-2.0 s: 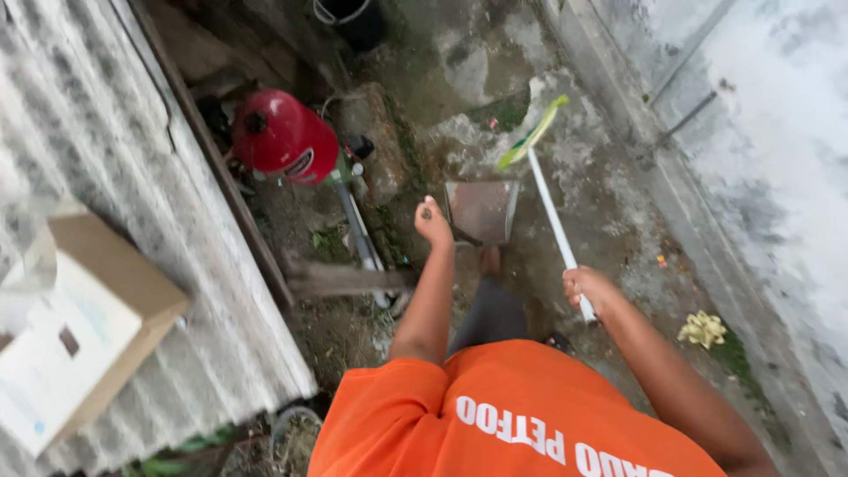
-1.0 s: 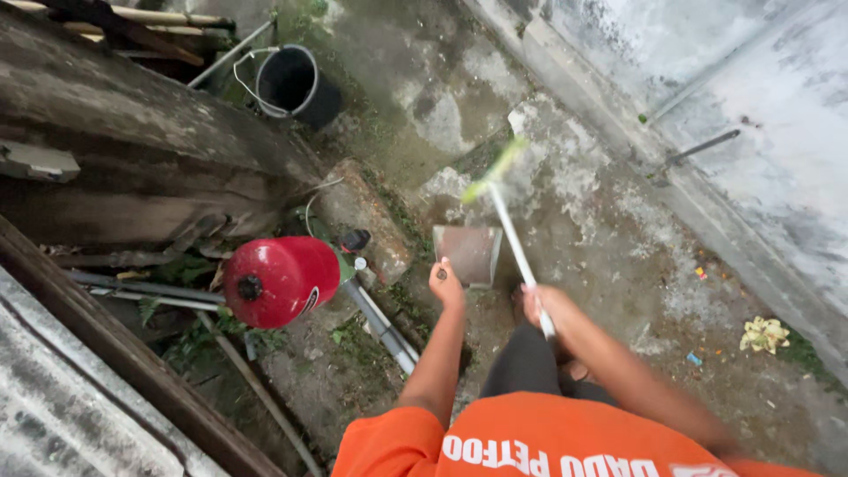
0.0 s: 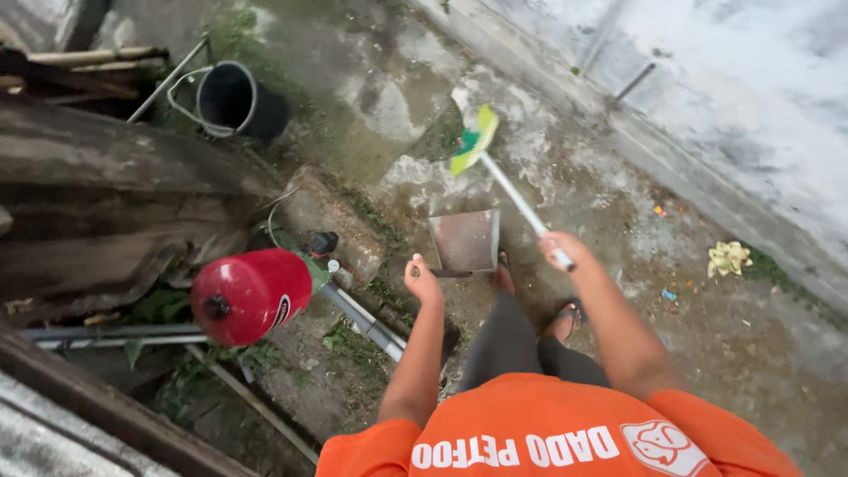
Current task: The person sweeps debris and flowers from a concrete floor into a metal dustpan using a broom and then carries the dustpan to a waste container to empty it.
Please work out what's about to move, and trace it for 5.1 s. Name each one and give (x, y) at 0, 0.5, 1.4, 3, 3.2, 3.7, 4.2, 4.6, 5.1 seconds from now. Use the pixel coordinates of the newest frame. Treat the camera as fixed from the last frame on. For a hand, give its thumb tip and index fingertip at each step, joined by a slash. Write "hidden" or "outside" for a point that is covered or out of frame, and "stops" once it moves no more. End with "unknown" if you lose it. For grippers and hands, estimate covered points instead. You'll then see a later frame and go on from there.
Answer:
green and yellow broom with white handle: (507, 188) (659, 294) (693, 355) outside (730, 476) outside outside outside outside
metal dustpan with long handle: (465, 241) (492, 257) (540, 254) (716, 399) (764, 429) outside outside outside outside
left hand: (415, 251)/(423, 268) (452, 233)/(455, 251) (495, 205)/(498, 221) (775, 351)/(742, 347) (824, 384)/(791, 375) outside outside outside outside
right hand: (539, 232)/(540, 236) (653, 361)/(651, 369) (674, 432)/(662, 433) (612, 475)/(604, 474) outside/(656, 467) outside outside outside outside

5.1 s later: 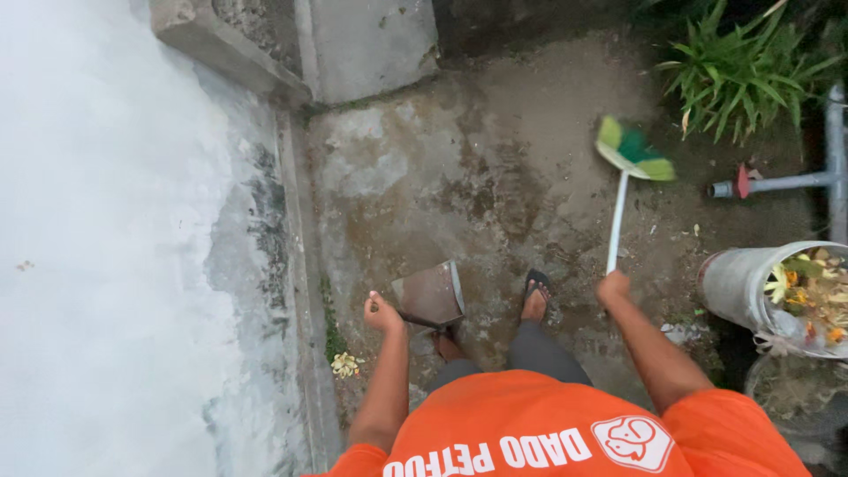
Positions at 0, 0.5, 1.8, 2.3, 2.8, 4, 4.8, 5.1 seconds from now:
green and yellow broom with white handle: (619, 209) (596, 190) (396, 247) (420, 128) (340, 262) (326, 246) (348, 340) (397, 379)
metal dustpan with long handle: (429, 294) (463, 243) (356, 332) (342, 287) (354, 339) (415, 401) (427, 411) (472, 426)
left hand: (368, 286)/(377, 295) (392, 259)/(404, 266) (306, 360)/(320, 359) (306, 361)/(317, 356) (354, 397)/(368, 384) (439, 456)/(447, 437) (473, 458)/(476, 436) (504, 476)/(509, 452)
right hand: (600, 281)/(606, 276) (627, 272)/(627, 253) (451, 251)/(450, 246) (456, 173)/(459, 169) (369, 253)/(372, 245) (366, 207)/(367, 202) (367, 314)/(366, 299) (402, 313)/(408, 314)

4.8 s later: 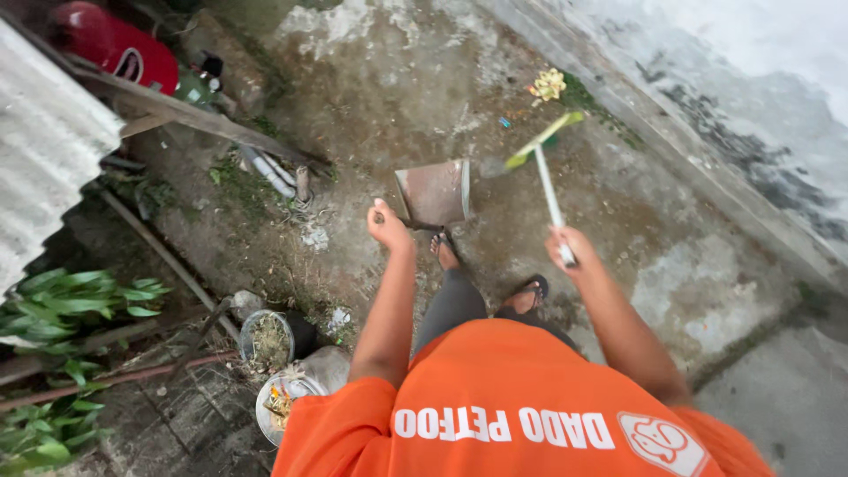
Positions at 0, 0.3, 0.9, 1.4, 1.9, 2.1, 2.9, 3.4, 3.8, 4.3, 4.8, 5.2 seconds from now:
green and yellow broom with white handle: (547, 186) (478, 186) (543, 141) (403, 142) (511, 58) (529, 85) (541, 120) (518, 153) (509, 137) (458, 143) (513, 98) (457, 133)
metal dustpan with long handle: (433, 193) (395, 212) (343, 193) (331, 162) (349, 113) (364, 79) (454, 34) (462, 42) (463, 46) (461, 41) (433, 42) (418, 41)
pale yellow flower offering: (549, 85) (549, 85) (549, 85) (549, 85) (549, 85) (549, 85) (549, 85) (494, 40) (480, 5) stops
small blue wrapper: (504, 122) (504, 122) (504, 122) (504, 122) (504, 122) (504, 122) (504, 122) (508, 88) (512, 57) (499, 40) (499, 40) (447, 36)
left hand: (376, 199)/(387, 213) (350, 204)/(360, 221) (299, 192)/(309, 206) (288, 167)/(298, 175) (307, 100)/(316, 115) (329, 70)/(336, 85) (456, 31)/(447, 38) (469, 46)/(460, 51) (469, 54)/(465, 56) (471, 51)/(461, 51) (432, 34)/(423, 41) (427, 43)/(419, 47)
right hand: (547, 224)/(558, 237) (516, 249)/(510, 248) (563, 198)/(564, 200) (447, 159)/(448, 163) (552, 81)/(547, 87) (565, 126)/(556, 129) (505, 170)/(506, 178) (486, 221)/(507, 217) (463, 185)/(480, 191) (443, 218)/(460, 204) (483, 166)/(501, 159) (465, 204)/(473, 190)

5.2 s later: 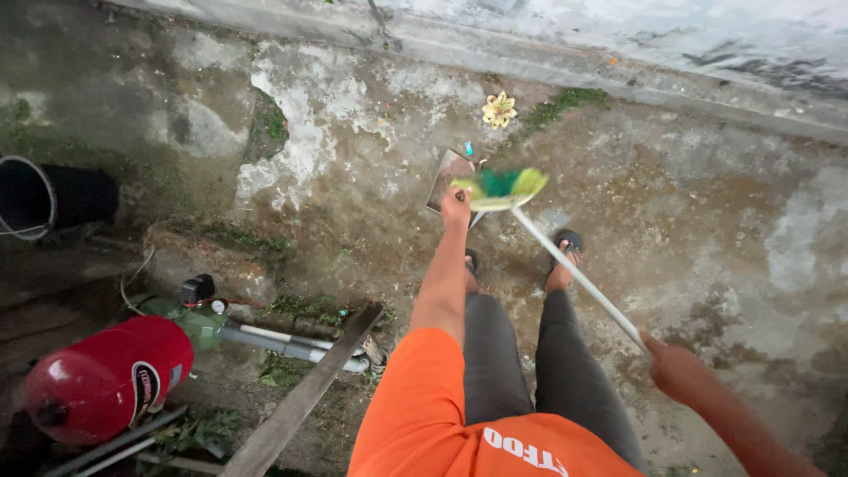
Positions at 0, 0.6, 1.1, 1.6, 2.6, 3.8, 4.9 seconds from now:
green and yellow broom with white handle: (564, 261) (615, 269) (509, 289) (538, 201) (508, 212) (463, 298) (466, 245)
metal dustpan with long handle: (457, 186) (443, 190) (445, 186) (430, 205) (414, 230) (385, 239) (431, 349)
pale yellow flower offering: (498, 110) (498, 110) (498, 110) (470, 139) (422, 190) (369, 234) (461, 344)
small blue wrapper: (469, 148) (461, 149) (461, 149) (461, 149) (414, 224) (390, 231) (459, 367)
left hand: (471, 183)/(461, 190) (455, 203)/(445, 202) (464, 202)/(457, 199) (426, 208)/(420, 211) (404, 227)/(399, 234) (402, 249)/(402, 244) (398, 360)/(397, 359)
right hand: (657, 362)/(642, 330) (621, 368)/(627, 350) (571, 416)/(570, 378) (573, 284)/(575, 256) (557, 300)/(555, 271) (530, 392)/(525, 354) (557, 257)/(550, 252)

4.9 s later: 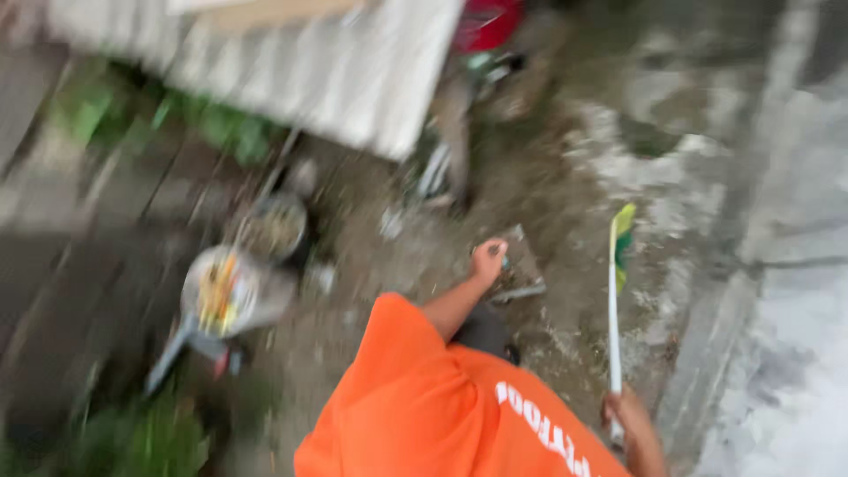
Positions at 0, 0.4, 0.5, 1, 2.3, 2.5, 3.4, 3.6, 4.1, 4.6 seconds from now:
green and yellow broom with white handle: (613, 315) (504, 286) (476, 294) (360, 346) (375, 333) (434, 332) (668, 297) (624, 308) (651, 364) (651, 368)
metal dustpan with long handle: (510, 266) (433, 311) (411, 325) (249, 411) (116, 310) (161, 310) (497, 268) (505, 274) (512, 279) (511, 283)
pale yellow flower offering: (475, 285) (435, 314) (421, 326) hidden (223, 310) stops
small blue wrapper: (475, 283) (429, 305) (408, 320) (251, 406) hidden hidden hidden hidden hidden hidden
left hand: (506, 238)/(503, 236) (398, 286)/(402, 291) (366, 307)/(375, 311) (184, 403)/(203, 414) (263, 311)/(265, 312) (291, 253)/(291, 259) (486, 263)/(479, 269) (501, 267)/(493, 270) (515, 273)/(505, 276) (515, 283)/(505, 284)
right hand: (600, 388)/(601, 383) (538, 299)/(540, 302) (502, 298)/(501, 301) (388, 339)/(391, 342) (402, 381)/(405, 379) (451, 388)/(453, 386) (649, 353)/(650, 350) (617, 378)/(624, 366) (610, 425)/(625, 414) (605, 427)/(612, 416)

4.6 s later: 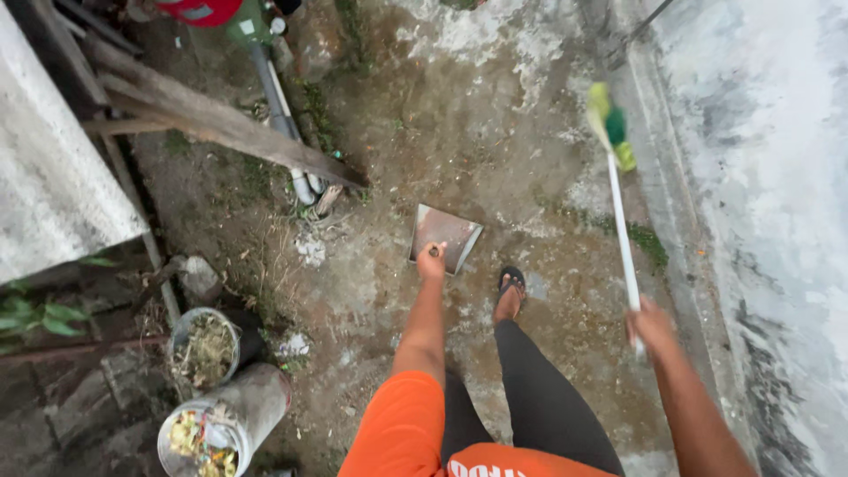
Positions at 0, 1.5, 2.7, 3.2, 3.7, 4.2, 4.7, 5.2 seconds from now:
green and yellow broom with white handle: (620, 219) (487, 321) (463, 276) (458, 369) (418, 391) (372, 340) (419, 415) (398, 411)
metal dustpan with long handle: (444, 238) (405, 274) (360, 331) (342, 354) (323, 376) (319, 427) (325, 444) (334, 460)
left hand: (447, 235)/(439, 243) (401, 261)/(398, 268) (341, 338)/(341, 345) (331, 356)/(330, 360) (345, 368)/(342, 370) (315, 436)/(317, 441) (322, 452)/(325, 456) (329, 463)/(331, 469)
right hand: (619, 306)/(619, 289) (584, 392)/(572, 360) (516, 348)/(508, 314) (561, 457)/(549, 419) (508, 469)/(503, 432) (437, 393)/(423, 365) (524, 453)/(501, 420) (485, 444)/(473, 423)

